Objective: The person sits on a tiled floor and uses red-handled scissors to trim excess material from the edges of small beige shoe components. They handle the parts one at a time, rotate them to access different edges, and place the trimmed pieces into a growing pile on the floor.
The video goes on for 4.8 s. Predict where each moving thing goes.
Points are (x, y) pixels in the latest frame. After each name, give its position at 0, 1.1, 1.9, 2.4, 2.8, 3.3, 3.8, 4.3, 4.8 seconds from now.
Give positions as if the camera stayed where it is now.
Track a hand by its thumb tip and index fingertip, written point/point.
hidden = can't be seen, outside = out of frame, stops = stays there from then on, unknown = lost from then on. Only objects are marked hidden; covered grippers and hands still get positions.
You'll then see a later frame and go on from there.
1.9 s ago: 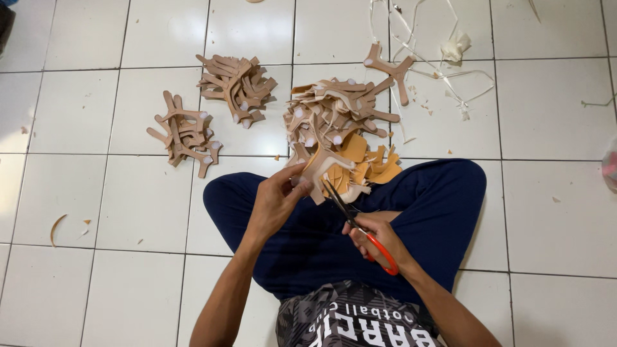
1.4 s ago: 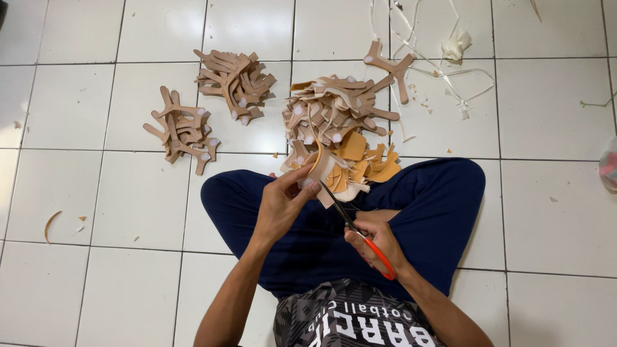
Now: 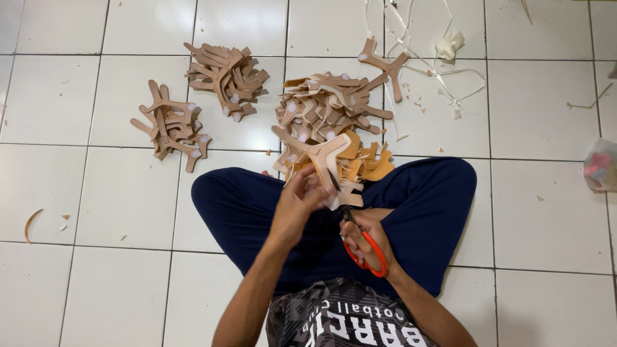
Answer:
red-handled scissors: (353, 227) (351, 233) (356, 217) (359, 223) (358, 224) (362, 232) (359, 235) (359, 229) (368, 213)
beige branched sandal upper: (318, 159) (316, 174) (339, 192) (296, 177) (298, 184) (304, 183) (307, 187) (309, 198) (219, 65)
left hand: (327, 187)/(322, 167) (308, 175)/(304, 167) (333, 196)/(327, 192) (305, 174)/(305, 170) (307, 181)/(311, 175) (313, 193)/(307, 184) (307, 190)/(308, 178) (314, 193)/(312, 181) (201, 66)/(183, 68)
right hand: (349, 224)/(345, 238) (350, 230)/(342, 242) (356, 214)/(344, 227) (354, 224)/(345, 225) (356, 221)/(350, 235) (357, 239)/(353, 244) (354, 240)/(349, 245) (353, 232)/(353, 242) (368, 205)/(357, 221)

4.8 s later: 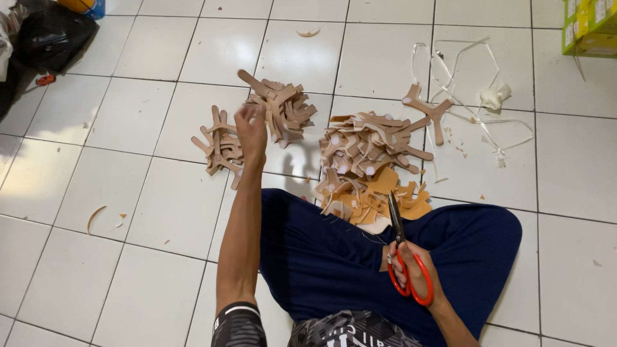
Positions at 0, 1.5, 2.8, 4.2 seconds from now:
red-handled scissors: (403, 251) (449, 185) (410, 191) (493, 184)
beige branched sandal upper: (430, 110) (451, 95) (363, 186) (444, 153)
left hand: (265, 100)/(249, 100) (433, 113)/(437, 93) (359, 183)/(359, 177) (354, 180)/(357, 178)
right hand: (404, 243)/(391, 258) (460, 176)/(434, 185) (391, 189)/(396, 181) (483, 167)/(484, 171)

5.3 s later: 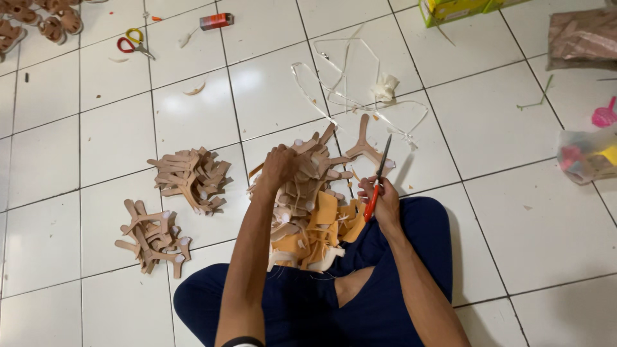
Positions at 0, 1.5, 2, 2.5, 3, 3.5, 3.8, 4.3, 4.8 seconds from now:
red-handled scissors: (377, 183) (338, 296) (355, 261) (349, 279) (339, 284) (343, 255) (339, 265) stops
beige sandal upper with orange backing: (297, 172) (293, 252) (316, 268) (293, 253) (294, 264) (303, 233) (293, 245) (297, 231) (298, 248)
left hand: (299, 158)/(298, 152) (287, 254)/(284, 250) (301, 267)/(297, 254) (282, 268)/(280, 252) (287, 269)/(284, 254) (310, 282)/(308, 272) (312, 266)/(308, 256) (312, 266)/(305, 256) (308, 264)/(311, 260)
right hand: (364, 180)/(366, 179) (340, 287)/(326, 305) (333, 272)/(337, 261) (330, 289)/(343, 262) (327, 300)/(342, 274) (323, 268)/(327, 250) (322, 269)/(328, 256) (324, 272)/(329, 258) (325, 268)/(332, 252)

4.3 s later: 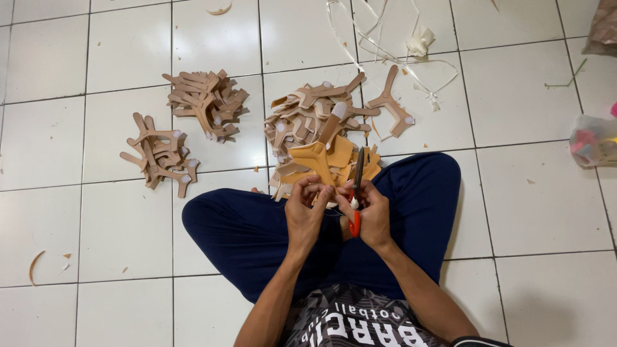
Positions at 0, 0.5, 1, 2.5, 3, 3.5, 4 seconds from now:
red-handled scissors: (356, 196) (359, 193) (348, 229) (359, 191) (349, 225) (360, 215) (346, 212)
beige sandal upper with orange backing: (318, 156) (316, 172) (291, 162) (334, 193) (312, 185) (318, 189) (295, 192)
left hand: (328, 190)/(322, 181) (324, 190)/(326, 187) (300, 179)/(302, 178) (327, 188)/(330, 188) (305, 181)/(306, 178) (311, 184)/(311, 183) (322, 192)/(321, 181)
right hand: (338, 199)/(344, 187) (341, 194)/(349, 181) (351, 221)/(336, 234) (336, 197)/(345, 184) (350, 224)/(343, 235) (338, 227)/(344, 211) (332, 209)/(347, 193)

